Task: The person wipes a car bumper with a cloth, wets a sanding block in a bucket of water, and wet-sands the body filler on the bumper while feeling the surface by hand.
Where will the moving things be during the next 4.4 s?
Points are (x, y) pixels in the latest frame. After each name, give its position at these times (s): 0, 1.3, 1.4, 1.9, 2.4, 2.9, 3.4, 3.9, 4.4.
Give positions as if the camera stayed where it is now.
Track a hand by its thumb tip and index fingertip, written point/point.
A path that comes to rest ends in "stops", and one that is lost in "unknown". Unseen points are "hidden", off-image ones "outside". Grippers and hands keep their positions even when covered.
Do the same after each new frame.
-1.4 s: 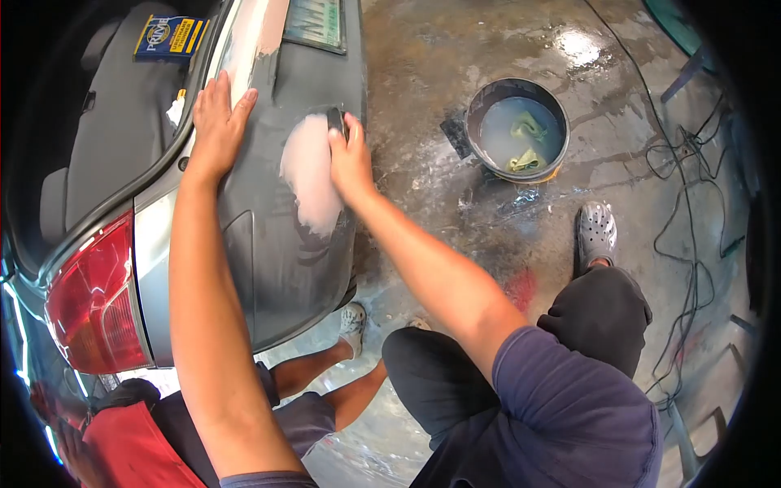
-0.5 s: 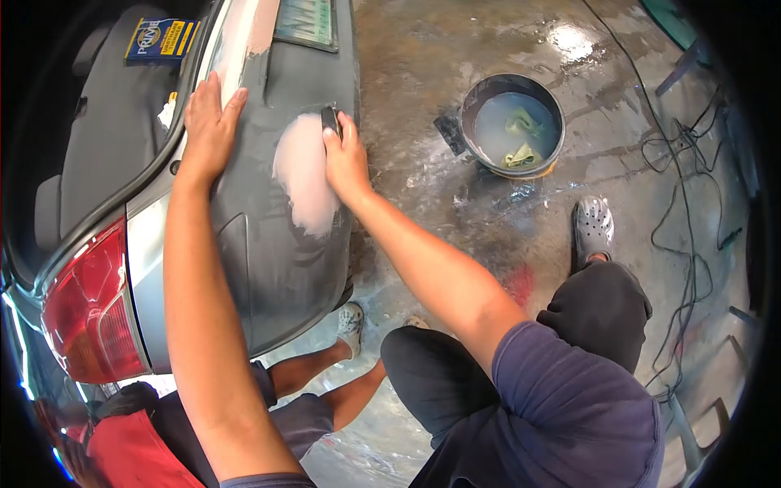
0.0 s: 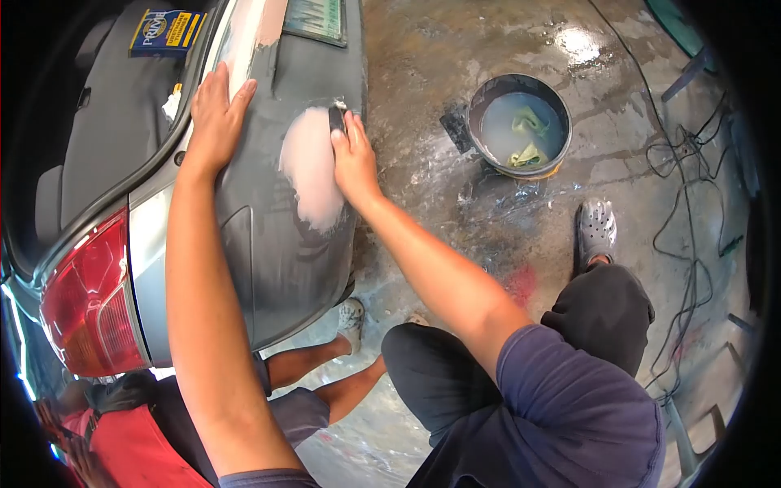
black sanding block: (337, 122) (503, 120) (500, 128) (335, 165) (317, 177) (320, 136) (330, 99) (322, 107) (310, 135)
dark sandpaper sheet: (337, 124) (500, 123) (497, 130) (336, 169) (317, 180) (320, 138) (330, 101) (322, 109) (311, 138)
right hand: (337, 139)/(348, 122) (518, 106)/(514, 105) (517, 112)/(514, 109) (333, 173)/(350, 150) (314, 178)/(327, 149) (317, 148)/(327, 123) (323, 115)/(334, 96) (317, 128)/(331, 103) (308, 155)/(322, 126)

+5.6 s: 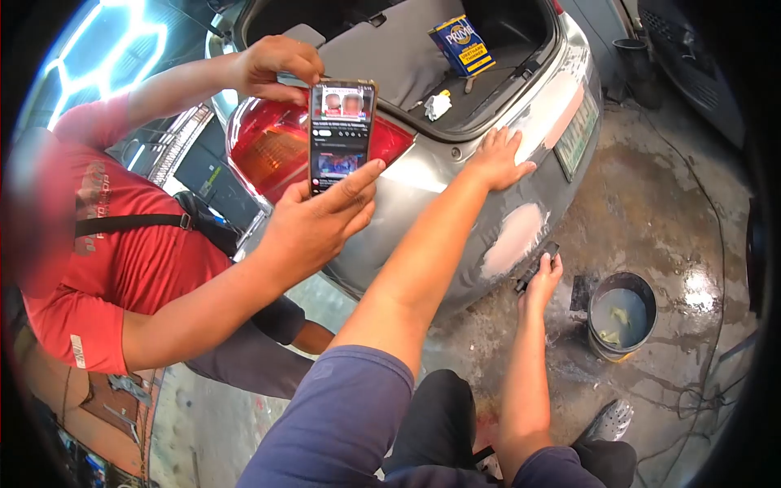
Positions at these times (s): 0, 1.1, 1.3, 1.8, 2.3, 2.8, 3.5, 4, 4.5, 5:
black sanding block: (536, 266) (555, 269) (557, 269) (559, 270) (595, 278) (605, 308) (604, 306) (609, 305) (608, 304) (526, 246)
dark sandpaper sheet: (532, 271) (551, 273) (554, 273) (555, 273) (588, 282) (603, 309) (602, 308) (607, 306) (606, 305) (525, 249)
right hand: (550, 253)/(557, 252) (569, 255)/(574, 256) (571, 256)/(577, 257) (573, 256)/(579, 258) (614, 269)/(606, 267) (620, 308)/(618, 311) (624, 310)/(616, 310) (627, 311)/(617, 305) (632, 305)/(617, 295) (524, 243)/(535, 244)

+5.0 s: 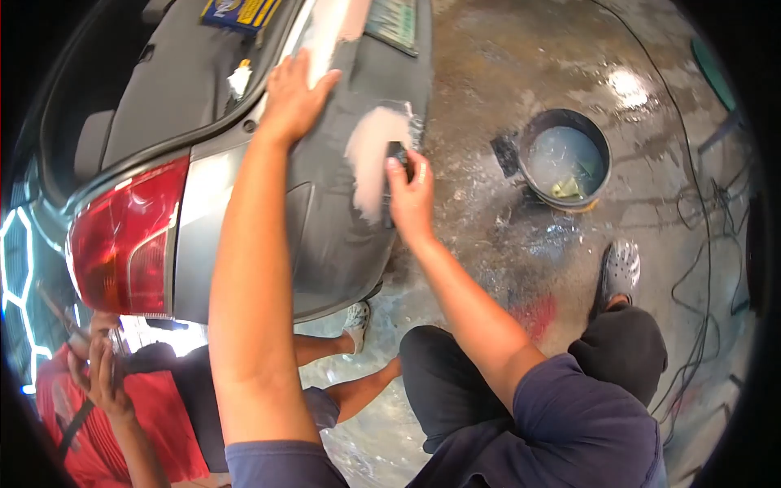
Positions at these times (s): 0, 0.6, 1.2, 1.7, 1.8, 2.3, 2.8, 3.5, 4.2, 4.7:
black sanding block: (398, 160) (393, 125) (389, 149) (383, 200) (388, 179) (393, 132) (397, 101) (369, 186) (394, 128) (379, 168)
dark sandpaper sheet: (399, 163) (393, 128) (388, 151) (382, 202) (388, 181) (394, 134) (398, 103) (369, 188) (395, 131) (379, 170)
right hand: (391, 160)/(409, 149) (389, 131)/(403, 118) (385, 158)/(402, 138) (383, 193)/(398, 172) (388, 176)/(401, 158) (389, 139)/(403, 122) (388, 117)/(401, 101) (368, 183)/(383, 158) (388, 140)/(406, 123) (376, 170)/(399, 145)

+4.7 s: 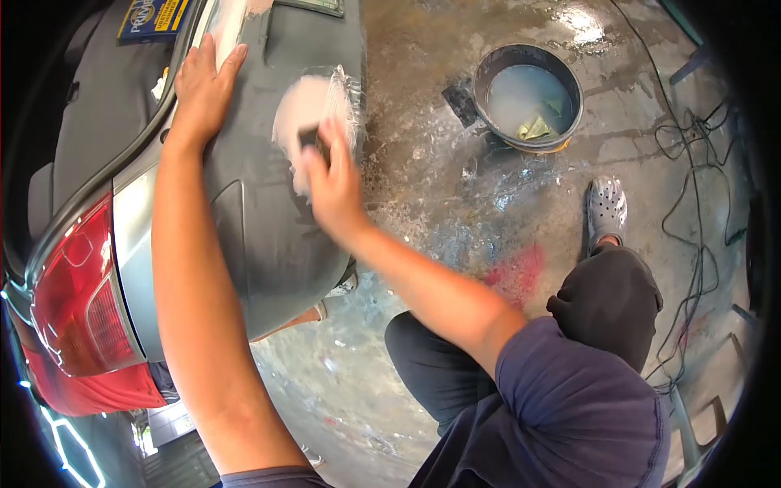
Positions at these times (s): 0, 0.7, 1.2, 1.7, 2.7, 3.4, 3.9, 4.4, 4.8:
black sanding block: (314, 144) (330, 97) (402, 132) (412, 102) (418, 100) (426, 105) (416, 120) (420, 182) (433, 202)
dark sandpaper sheet: (315, 146) (331, 99) (398, 139) (407, 109) (412, 108) (421, 112) (411, 128) (421, 185) (441, 193)
left hand: (242, 51)/(204, 36) (234, 55)/(203, 36) (323, 137)/(318, 90) (358, 139)/(345, 91) (357, 239)/(348, 189) (357, 151)/(343, 100) (352, 231)/(343, 181) (412, 194)/(411, 183) (428, 200)/(428, 196)
right hand: (310, 147)/(332, 113) (323, 102)/(341, 84) (418, 102)/(423, 103) (433, 73)/(434, 73) (439, 69)/(440, 71) (445, 75)/(448, 76) (431, 91)/(437, 92) (401, 161)/(410, 147) (426, 139)/(439, 118)

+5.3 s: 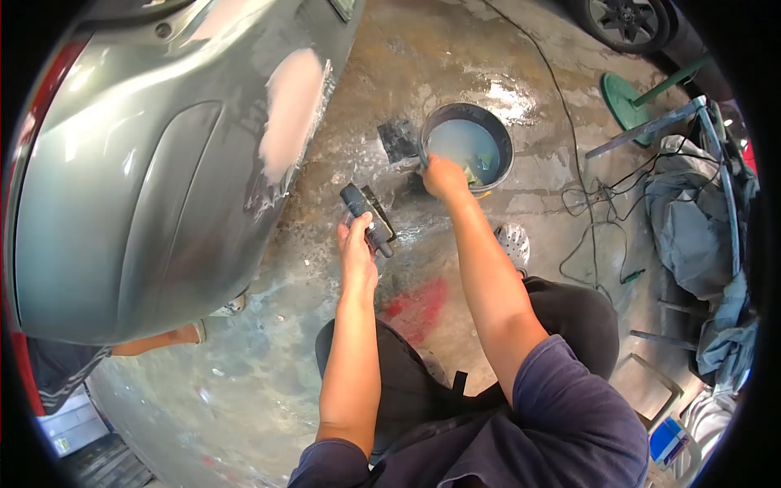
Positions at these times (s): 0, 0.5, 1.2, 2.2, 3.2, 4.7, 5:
black sanding block: (365, 218) (380, 210) (372, 204) hidden (395, 189) (407, 116) (393, 137)
dark sandpaper sheet: (377, 218) (394, 209) (385, 208) hidden (407, 150) (397, 190) (410, 182)
black bucket: (466, 149) (433, 197) (427, 203) stops
left hand: (366, 213)/(361, 211) (378, 206)/(378, 199) (375, 205)/(352, 200) (437, 242)/(424, 243) (404, 190)/(372, 177) (373, 191)/(359, 184) (380, 182)/(366, 173)
right hand: (423, 174)/(428, 166) (407, 249)/(407, 240) (405, 234)/(403, 200) (412, 209)/(410, 208) (417, 127)/(409, 140) (410, 131)/(410, 131) (410, 159)/(399, 150)

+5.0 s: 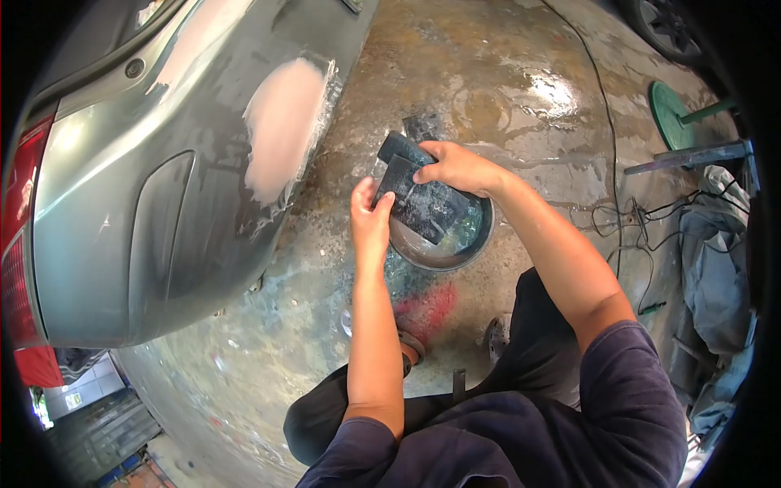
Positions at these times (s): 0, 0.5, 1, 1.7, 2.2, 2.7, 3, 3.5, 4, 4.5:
black sanding block: (400, 150) (391, 162) (388, 185) (392, 191) (418, 216) (410, 191) (307, 118) (298, 122) (283, 169) (319, 89)
dark sandpaper sheet: (417, 199) (389, 204) (383, 193) (392, 195) (418, 217) (411, 195) (304, 126) (298, 125) (281, 174) (318, 94)
left hand: (386, 195)/(373, 183) (359, 188)/(361, 191) (365, 189)/(367, 181) (373, 187)/(376, 187) (384, 196)/(371, 193) (389, 217)/(379, 211) (401, 223)/(388, 218) (389, 218)/(375, 215) (393, 213)/(380, 210) (397, 217)/(379, 211)
right hand: (417, 177)/(408, 164) (395, 186)/(400, 158) (393, 212)/(398, 161) (402, 183)/(396, 163) (435, 222)/(434, 214) (404, 194)/(415, 181) (301, 120)/(324, 105) (288, 137)/(313, 116) (281, 160)/(310, 136) (311, 104)/(329, 101)

